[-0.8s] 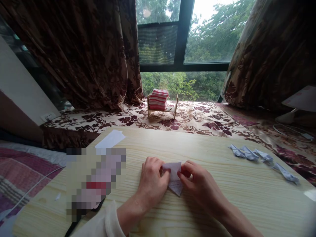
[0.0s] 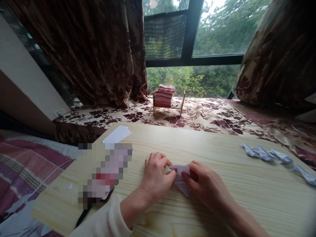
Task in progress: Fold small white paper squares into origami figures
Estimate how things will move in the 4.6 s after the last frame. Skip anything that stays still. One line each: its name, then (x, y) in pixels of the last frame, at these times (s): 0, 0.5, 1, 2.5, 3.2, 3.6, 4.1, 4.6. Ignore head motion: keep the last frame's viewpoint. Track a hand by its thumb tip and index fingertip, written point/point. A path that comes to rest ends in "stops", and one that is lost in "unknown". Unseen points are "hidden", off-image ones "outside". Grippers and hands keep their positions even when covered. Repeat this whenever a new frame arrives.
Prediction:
white folded origami paper: (181, 178) (182, 178) (182, 176) (186, 165) (179, 161) (179, 166) (176, 168) (181, 169)
left hand: (172, 170)/(173, 171) (172, 170)/(175, 170) (175, 172)/(173, 173) (184, 169)/(186, 170) (181, 160)/(181, 165) (181, 163)/(183, 167) (179, 163)/(182, 170) (177, 163)/(180, 167)
right hand: (185, 173)/(191, 181) (186, 172)/(194, 181) (183, 172)/(192, 181) (191, 159)/(189, 165) (186, 166)/(183, 165) (187, 167)/(185, 165) (185, 170)/(181, 169) (188, 167)/(187, 173)

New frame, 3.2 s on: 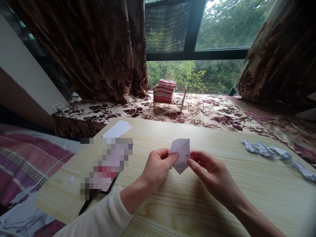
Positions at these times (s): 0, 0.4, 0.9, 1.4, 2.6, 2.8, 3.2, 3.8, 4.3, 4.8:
white folded origami paper: (180, 155) (179, 160) (177, 162) (182, 163) (184, 168) (185, 168) (184, 170) (184, 172) (185, 175) (183, 174)
left hand: (182, 154)/(182, 159) (182, 157)/(184, 161) (180, 157)/(182, 163) (177, 157)/(180, 161) (177, 164)/(180, 162) (177, 164)/(181, 164) (179, 165)/(183, 166) (179, 168)/(182, 169) (180, 169)/(180, 174) (177, 168)/(180, 174)
right hand: (187, 160)/(184, 159) (188, 161)/(186, 159) (185, 164)/(181, 162) (188, 161)/(187, 167) (188, 165)/(194, 173) (188, 165)/(194, 173) (187, 167)/(187, 172) (188, 169)/(188, 177) (191, 169)/(190, 177) (192, 174)/(188, 181)

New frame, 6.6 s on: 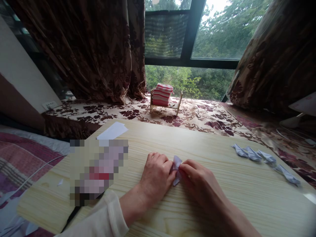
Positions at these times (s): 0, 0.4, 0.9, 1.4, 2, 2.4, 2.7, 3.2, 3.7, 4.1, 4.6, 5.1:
white folded origami paper: (177, 171) (176, 174) (176, 176) (176, 178) (176, 176) (177, 176) (175, 175) (175, 175) (179, 176) (178, 174) (179, 172) (180, 173)
left hand: (174, 170)/(172, 170) (172, 168)/(172, 173) (173, 171)/(171, 175) (171, 176)/(172, 176) (168, 172)/(171, 176) (168, 177)/(175, 172) (162, 173)/(174, 167) (163, 175)/(174, 170) (172, 184)/(181, 179) (174, 184)/(182, 176) (182, 186)/(183, 173) (183, 188)/(182, 172)
right hand: (180, 170)/(178, 175) (180, 173)/(181, 180) (180, 173)/(178, 180) (186, 178)/(178, 183) (190, 179)/(176, 181) (188, 177)/(178, 182) (189, 177)/(175, 179) (188, 177)/(175, 178) (189, 177)/(177, 179) (193, 178)/(177, 177) (197, 177)/(178, 172) (191, 173)/(178, 171)

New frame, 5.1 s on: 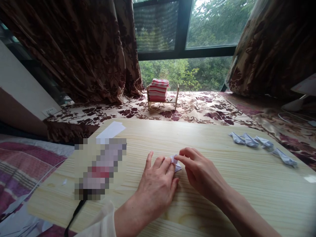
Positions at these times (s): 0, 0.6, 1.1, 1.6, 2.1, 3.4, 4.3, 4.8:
right hand: (186, 163)/(174, 162) (178, 166)/(169, 161) (182, 171)/(171, 166) (184, 168)/(170, 161) (184, 167)/(170, 164) (174, 161)/(170, 155) (177, 164)/(168, 163) (179, 165)/(169, 163)

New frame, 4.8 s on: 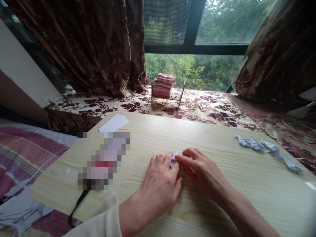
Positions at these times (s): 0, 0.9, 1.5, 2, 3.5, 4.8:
white folded origami paper: (174, 161) (176, 162) (177, 162) (176, 164) (183, 165) (183, 163)
right hand: (184, 163)/(174, 159) (186, 162)/(176, 161) (181, 156)/(182, 157) (182, 160)/(179, 158) (186, 158)/(186, 163) (186, 158)/(185, 162)

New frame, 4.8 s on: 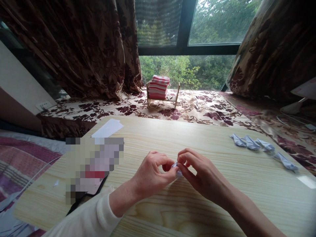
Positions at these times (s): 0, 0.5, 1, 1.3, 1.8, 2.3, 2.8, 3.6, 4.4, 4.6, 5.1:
white folded origami paper: (177, 170) (176, 171) (177, 168) (177, 169) (177, 169) (176, 166) (177, 162) (175, 170) (178, 163) (178, 163) (179, 166)
left hand: (177, 167)/(174, 177) (172, 163)/(172, 177) (173, 162)/(174, 174) (173, 162)/(174, 174) (173, 160)/(175, 169) (175, 162)/(174, 164) (176, 157)/(176, 159) (175, 159)/(173, 165) (177, 161)/(178, 170) (177, 162)/(178, 172) (179, 164)/(177, 177)
right hand: (180, 165)/(179, 168) (181, 164)/(179, 168) (178, 165)/(177, 168) (179, 164)/(179, 171) (183, 159)/(180, 163) (182, 161)/(182, 169) (182, 159)/(181, 166) (178, 163)/(180, 173) (182, 155)/(182, 166) (180, 158)/(180, 166) (179, 159)/(180, 168)

